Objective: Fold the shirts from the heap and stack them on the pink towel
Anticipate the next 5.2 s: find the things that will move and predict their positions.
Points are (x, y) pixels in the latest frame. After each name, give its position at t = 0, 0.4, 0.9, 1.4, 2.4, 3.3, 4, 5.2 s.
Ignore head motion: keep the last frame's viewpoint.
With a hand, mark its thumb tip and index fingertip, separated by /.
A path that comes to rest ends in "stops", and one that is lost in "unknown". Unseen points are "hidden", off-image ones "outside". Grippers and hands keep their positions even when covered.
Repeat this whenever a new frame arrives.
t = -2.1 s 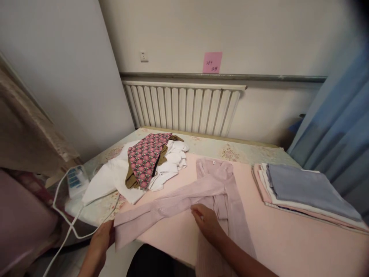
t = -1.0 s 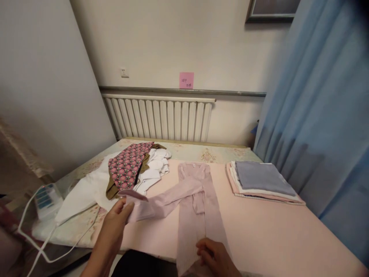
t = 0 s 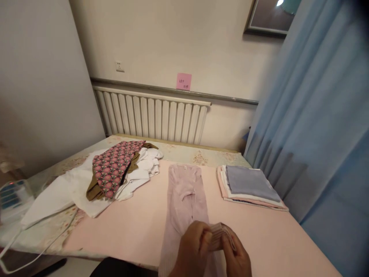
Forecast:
lilac long-sleeved shirt: (187, 209) (186, 205) (183, 202) (184, 208) (185, 203) (184, 204) stops
left hand: (208, 232)/(211, 236) (177, 210)/(180, 210) (179, 200)/(184, 195) (182, 204)/(184, 202) (178, 201)/(177, 193) (177, 200)/(180, 197) (177, 203)/(181, 203) (173, 201)/(177, 202)
right hand: (222, 235)/(218, 227) (224, 219)/(219, 212) (220, 202)/(218, 199) (228, 201)/(239, 195) (191, 170)/(193, 166) (195, 198)/(192, 195) (196, 196)/(193, 193) (204, 208)/(204, 198)

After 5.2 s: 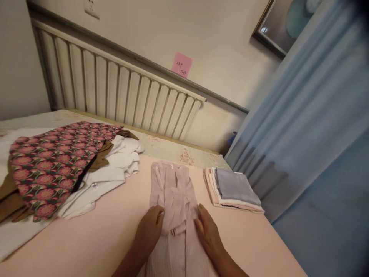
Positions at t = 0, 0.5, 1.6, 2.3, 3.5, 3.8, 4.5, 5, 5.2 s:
left hand: (161, 214)/(164, 215) (158, 212)/(161, 210) (152, 210)/(155, 207) (153, 209)/(155, 207) (154, 210)/(156, 209) (155, 210)/(157, 210) (155, 210)/(157, 210) (157, 223)/(157, 212) (158, 228)/(155, 214)
right hand: (198, 220)/(198, 206) (205, 223)/(202, 213) stops

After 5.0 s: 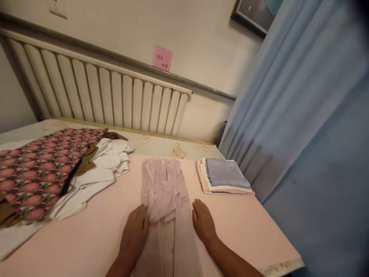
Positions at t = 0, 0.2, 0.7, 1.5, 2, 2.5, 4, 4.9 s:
lilac long-sleeved shirt: (165, 211) (165, 212) (169, 217) stops
left hand: (146, 216)/(146, 206) (146, 220)/(144, 208) (151, 246)/(150, 226) (159, 260)/(160, 238) (158, 261)/(161, 239) stops
right hand: (195, 211)/(193, 203) (196, 211)/(193, 203) (196, 219)/(193, 208) (187, 249)/(181, 234) (187, 248)/(180, 234) (187, 247)/(180, 234) (192, 251)/(184, 238) (206, 251)/(196, 241)

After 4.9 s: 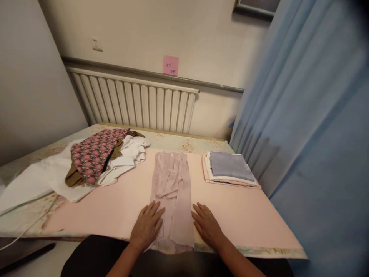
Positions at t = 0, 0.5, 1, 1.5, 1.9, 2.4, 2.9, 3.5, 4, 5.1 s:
lilac long-sleeved shirt: (172, 195) (171, 196) (171, 195) (171, 196) (171, 197) (172, 213) (171, 191) stops
left hand: (160, 219)/(165, 209) (155, 223)/(162, 213) (136, 241)/(153, 220) (134, 242)/(154, 220) (147, 230)/(160, 221) (153, 261)/(163, 248) (156, 185)/(157, 194) (173, 199)/(174, 189) (176, 204)/(177, 192) (175, 204)/(177, 192)
right hand: (198, 221)/(190, 213) (197, 227)/(189, 221) (197, 221)/(187, 211) (196, 217)/(188, 204) (191, 222)/(180, 216) (194, 243)/(188, 241) (188, 191)/(188, 198) (189, 197)/(187, 194) unknown

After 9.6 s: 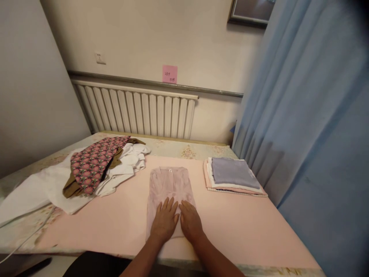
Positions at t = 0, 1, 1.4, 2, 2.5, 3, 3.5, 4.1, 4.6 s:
left hand: (176, 214)/(178, 203) (177, 214)/(178, 203) (176, 214)/(178, 203) (176, 214)/(178, 202) (176, 214)/(178, 202) (176, 213)/(178, 202) (174, 215)/(178, 203) (170, 211)/(174, 200) (170, 211)/(173, 200)

